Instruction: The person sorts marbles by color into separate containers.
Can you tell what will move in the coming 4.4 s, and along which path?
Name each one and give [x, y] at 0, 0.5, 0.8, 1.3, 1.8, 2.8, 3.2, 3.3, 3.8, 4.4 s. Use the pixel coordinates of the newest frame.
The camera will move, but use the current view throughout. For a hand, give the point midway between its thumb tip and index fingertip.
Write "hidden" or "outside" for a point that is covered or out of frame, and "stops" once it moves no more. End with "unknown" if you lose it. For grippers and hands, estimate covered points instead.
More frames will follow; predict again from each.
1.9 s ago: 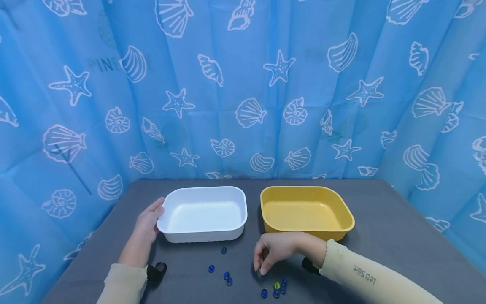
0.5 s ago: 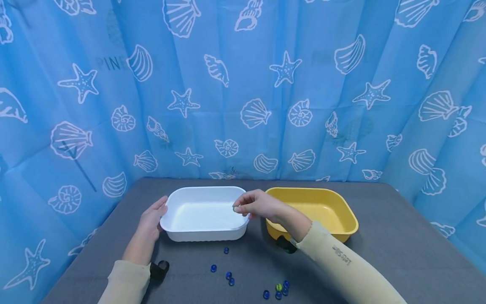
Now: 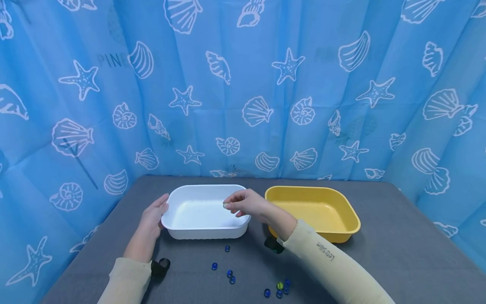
clear green marble: [225, 205] [217, 209] [213, 211] hidden hidden [240, 222] [240, 222] [240, 222] hidden hidden
yellow-green marble: [280, 285] [280, 285] [280, 285] [280, 285] [280, 285] [280, 285] [280, 285] [280, 285] [278, 284] [273, 271]
right hand: [229, 206] [221, 209] [218, 212] [222, 209] [240, 225] [282, 279] [284, 283] [284, 283] [282, 280] [277, 269]

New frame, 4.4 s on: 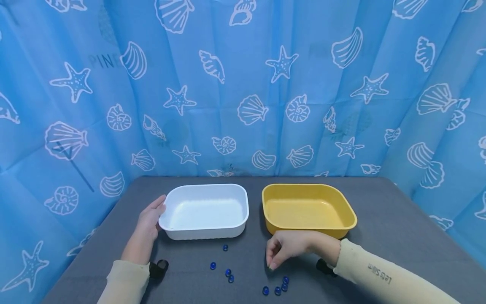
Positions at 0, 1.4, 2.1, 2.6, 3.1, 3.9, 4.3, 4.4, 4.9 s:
yellow-green marble: [270, 269] [249, 216] [234, 205] [227, 208] hidden hidden hidden hidden hidden
right hand: [275, 267] [253, 216] [238, 204] [232, 207] [244, 203] [315, 191] [342, 188] [346, 189] [352, 196]

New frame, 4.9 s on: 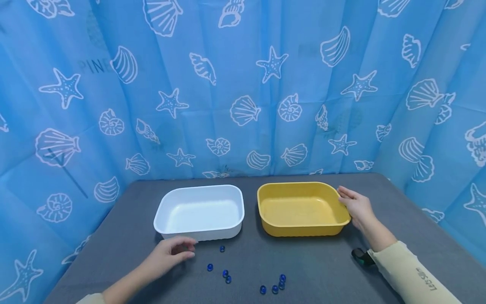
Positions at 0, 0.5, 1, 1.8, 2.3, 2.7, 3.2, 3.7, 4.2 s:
blue marble: [210, 267] [210, 267] [209, 267] [215, 260] [224, 247] [229, 241] [240, 235] [249, 229] [257, 224]
left hand: [200, 247] [209, 260] [218, 268] [223, 262] [232, 248] [238, 243] [249, 238] [257, 232] [264, 226]

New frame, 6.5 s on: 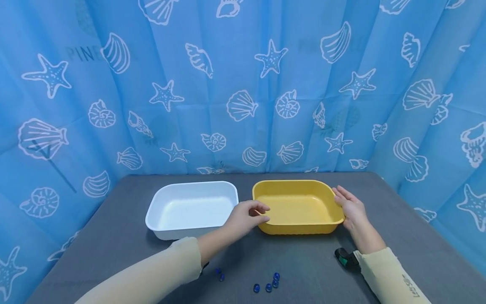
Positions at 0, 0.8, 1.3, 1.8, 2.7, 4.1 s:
blue marble: hidden hidden hidden [215, 246] [215, 248] [229, 248]
left hand: [274, 215] [240, 225] [228, 237] [222, 248] [223, 250] [237, 251]

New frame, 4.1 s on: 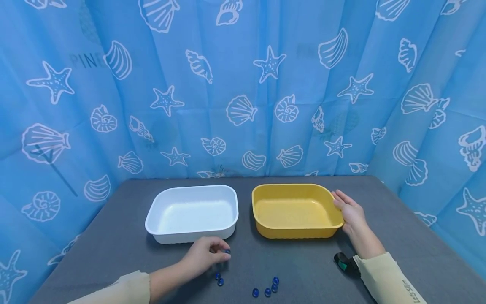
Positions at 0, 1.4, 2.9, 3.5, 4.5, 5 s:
blue marble: [228, 252] [252, 234] [276, 211] [317, 214] stops
left hand: [236, 254] [259, 237] [284, 215] [276, 214] [239, 239] [227, 263]

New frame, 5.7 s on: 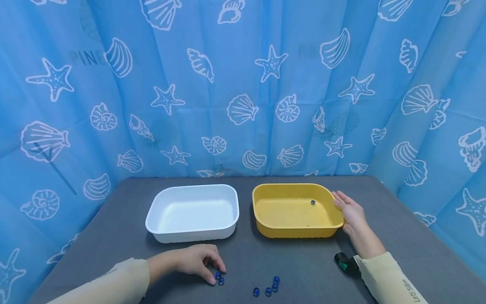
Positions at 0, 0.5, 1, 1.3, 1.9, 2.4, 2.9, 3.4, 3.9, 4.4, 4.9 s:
blue marble: [218, 274] [218, 274] [218, 271] [218, 267] [227, 252] [234, 236] [244, 222] [252, 216] [263, 212] [270, 212] [266, 225]
left hand: [225, 276] [225, 277] [225, 273] [226, 269] [236, 255] [243, 237] [254, 223] [261, 217] [272, 214] [279, 213] [276, 211]

